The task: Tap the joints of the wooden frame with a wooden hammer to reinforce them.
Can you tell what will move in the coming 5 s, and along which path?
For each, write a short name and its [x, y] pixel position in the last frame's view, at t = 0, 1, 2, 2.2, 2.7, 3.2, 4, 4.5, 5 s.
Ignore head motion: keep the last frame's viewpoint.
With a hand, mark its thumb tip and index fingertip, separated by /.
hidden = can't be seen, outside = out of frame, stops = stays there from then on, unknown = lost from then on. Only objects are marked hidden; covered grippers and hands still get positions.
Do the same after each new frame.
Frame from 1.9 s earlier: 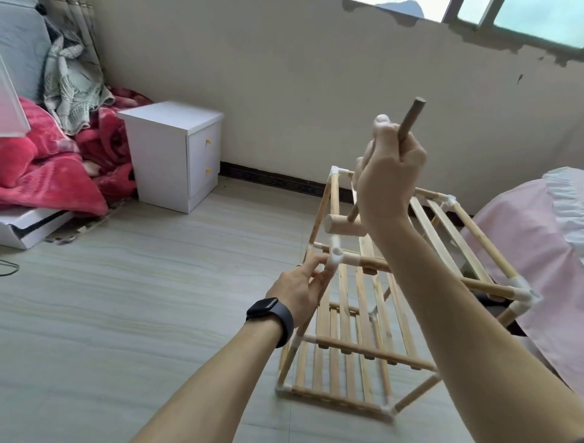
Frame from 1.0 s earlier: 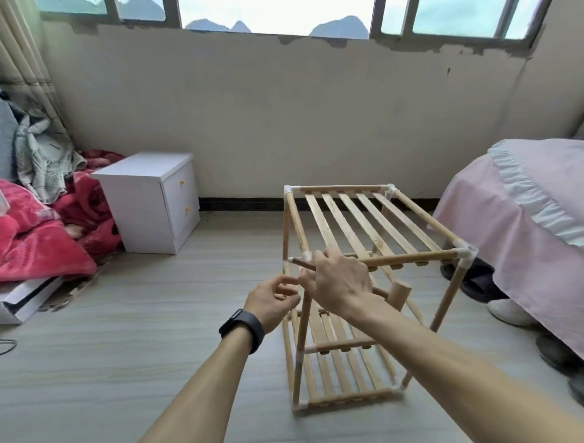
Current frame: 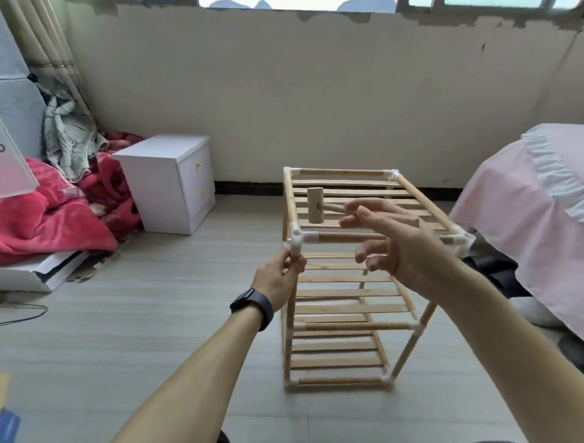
wooden slatted rack: [351, 279] [344, 276] [346, 279] [345, 279] [336, 271] [339, 270] [350, 267] [355, 273] [351, 272]
small wooden mallet: [339, 209] [334, 177] [318, 161] [322, 195] [295, 196] [296, 193] [476, 267] [505, 244] [499, 251]
left hand: [304, 254]/[305, 257] [302, 255]/[302, 258] [299, 246]/[302, 242] [300, 245]/[302, 246] [302, 249]/[301, 246] [294, 248]/[294, 247] [376, 247]/[371, 226] [371, 250]/[371, 226] [356, 250]/[368, 228]
right hand: [357, 213]/[343, 211] [358, 225]/[351, 222] [348, 157]/[332, 169] [344, 136]/[327, 163] [286, 131]/[293, 157] [285, 137]/[296, 161] [526, 233]/[488, 260] [547, 232]/[510, 247] [546, 259]/[514, 251]

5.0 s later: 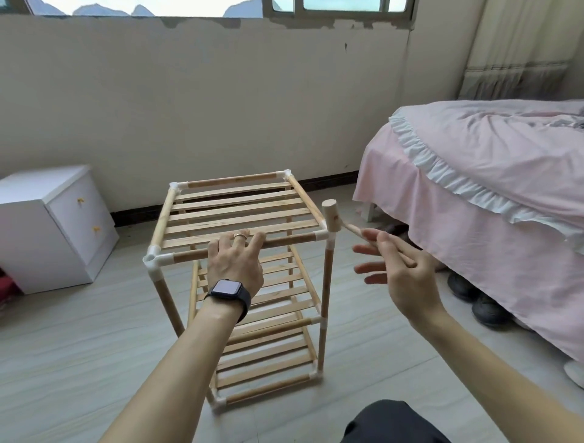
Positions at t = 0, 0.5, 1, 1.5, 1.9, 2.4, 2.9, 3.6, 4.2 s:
wooden slatted rack: [251, 281] [251, 283] [242, 279] [181, 288] [217, 290] [256, 311] [252, 317] [253, 316] [255, 313]
small wooden mallet: [356, 231] [357, 220] [344, 290] [255, 269] [251, 273] [294, 328] [245, 318] [167, 359] [176, 361]
left hand: [252, 258]/[258, 233] [268, 249]/[251, 247] [242, 231]/[221, 237] [94, 266]/[88, 271] [115, 320]/[113, 316] [160, 384]/[166, 394] [165, 385]/[167, 388] [159, 381]/[158, 389] [158, 381]/[157, 391]
right hand: [388, 230]/[367, 228] [390, 207]/[368, 213] [322, 284]/[329, 280] [235, 268]/[238, 266] [236, 276]/[245, 271] [229, 327]/[244, 317] [227, 313]/[243, 326] [202, 336]/[183, 346] [207, 359]/[214, 377]

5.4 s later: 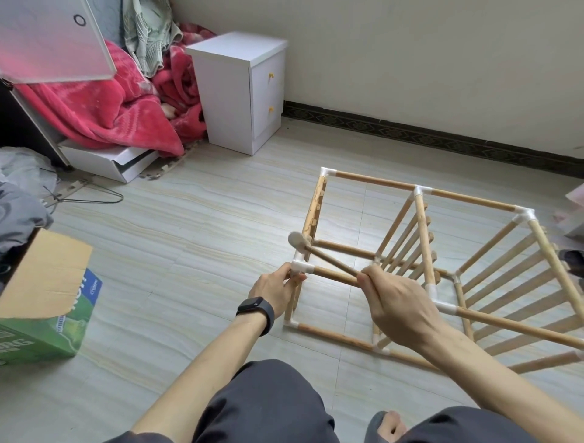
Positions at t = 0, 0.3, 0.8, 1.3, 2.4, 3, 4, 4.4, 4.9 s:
wooden slatted rack: [422, 269] [421, 270] [419, 268] [418, 273] [400, 279] [400, 281] [390, 266] stops
small wooden mallet: [328, 258] [332, 252] [329, 264] [357, 236] [315, 187] [320, 175] [432, 234] [431, 299] [448, 292]
left hand: [303, 270]/[298, 273] [304, 271]/[297, 273] [304, 269]/[297, 274] [300, 278]/[299, 279] [294, 239]/[292, 231] [294, 237]/[291, 230] [366, 291]/[353, 289] [355, 283]/[350, 284] [354, 282]/[350, 285]
right hand: [361, 274]/[369, 287] [367, 276]/[368, 291] [356, 283]/[366, 294] [377, 264]/[379, 281] [330, 203]/[336, 213] [334, 202]/[338, 212] [443, 266]/[435, 277] [458, 333]/[459, 355] [471, 340]/[466, 361]

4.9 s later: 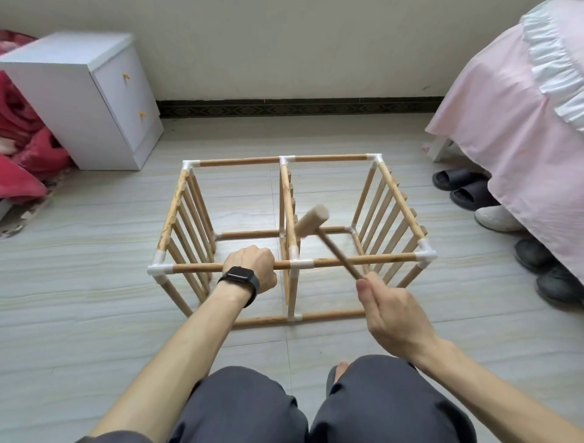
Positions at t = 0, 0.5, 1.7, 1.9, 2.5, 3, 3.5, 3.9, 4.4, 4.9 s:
wooden slatted rack: [292, 239] [291, 240] [276, 265] [276, 262] [276, 261] [247, 236] [246, 237] [242, 232] [240, 233] [239, 244]
small wooden mallet: [333, 248] [322, 233] [296, 124] [283, 181] [287, 188] [376, 212] [430, 240] [395, 201] [379, 220] [391, 229]
left hand: [266, 267]/[261, 272] [265, 269]/[260, 275] [277, 243]/[266, 211] [279, 242]/[267, 211] [277, 241]/[264, 210] [252, 209]/[243, 183] [337, 240]/[330, 254] [334, 240]/[330, 255] [333, 242]/[330, 257] [329, 279]/[317, 289]
right hand: [359, 282]/[362, 301] [351, 257]/[358, 279] [314, 162]/[312, 177] [301, 192]/[307, 206] [304, 202]/[311, 216] [397, 236]/[397, 231] [436, 183]/[432, 204] [408, 148]/[418, 183] [379, 179]/[387, 207] [402, 176]/[408, 210]

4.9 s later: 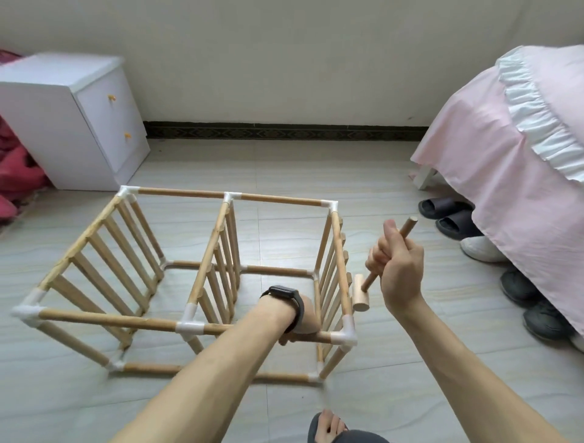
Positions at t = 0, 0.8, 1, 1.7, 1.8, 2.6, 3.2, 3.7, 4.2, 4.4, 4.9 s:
wooden slatted rack: [212, 283] [214, 281] [220, 282] [218, 283] [217, 280] [208, 297] [207, 286] [210, 276] [216, 264] [214, 267] [220, 267]
small wooden mallet: [372, 277] [345, 168] [335, 182] [345, 189] [356, 197] [371, 263] [372, 164] [344, 199] [385, 268] [371, 286] [327, 282]
left hand: [309, 323]/[296, 335] [224, 226]/[222, 216] [223, 227]/[223, 217] [222, 228]/[221, 219] [225, 229]/[222, 215] [301, 353]/[261, 344] [299, 342]/[292, 310] [290, 334]/[319, 310] [289, 293]/[325, 266] [284, 308]/[320, 271] [198, 323]/[205, 275]
right hand: [384, 220]/[390, 257] [355, 121]/[356, 145] [336, 141]/[340, 160] [353, 151]/[349, 172] [368, 164]/[359, 184] [375, 292]/[362, 283] [381, 193]/[375, 201] [361, 208]/[360, 219] [404, 306]/[390, 317] [395, 313]/[383, 327] [345, 318]/[341, 342]

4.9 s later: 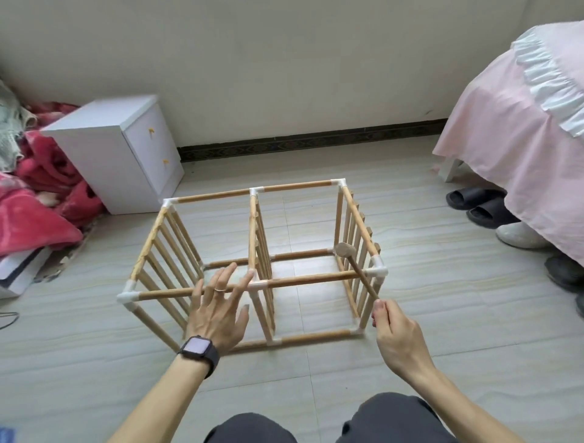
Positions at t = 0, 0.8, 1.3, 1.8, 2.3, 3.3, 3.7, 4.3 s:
wooden slatted rack: [260, 265] [268, 259] [301, 256] [298, 232] [297, 250] [298, 256] stops
small wooden mallet: [358, 270] [299, 208] [321, 261] [321, 245] [322, 241] [325, 274] stops
left hand: [246, 315]/[248, 272] [200, 267]/[197, 262] [232, 186]/[231, 176] [268, 282]/[252, 312] [257, 281]/[246, 313] [267, 279]/[267, 272] [265, 282]/[267, 273] [264, 285]/[268, 267]
right hand: [379, 302]/[376, 324] [318, 229]/[322, 245] [339, 284]/[331, 295] [334, 268]/[339, 278] [336, 266]/[342, 278] [351, 290]/[357, 303] [349, 292]/[356, 312] [348, 290]/[356, 318]

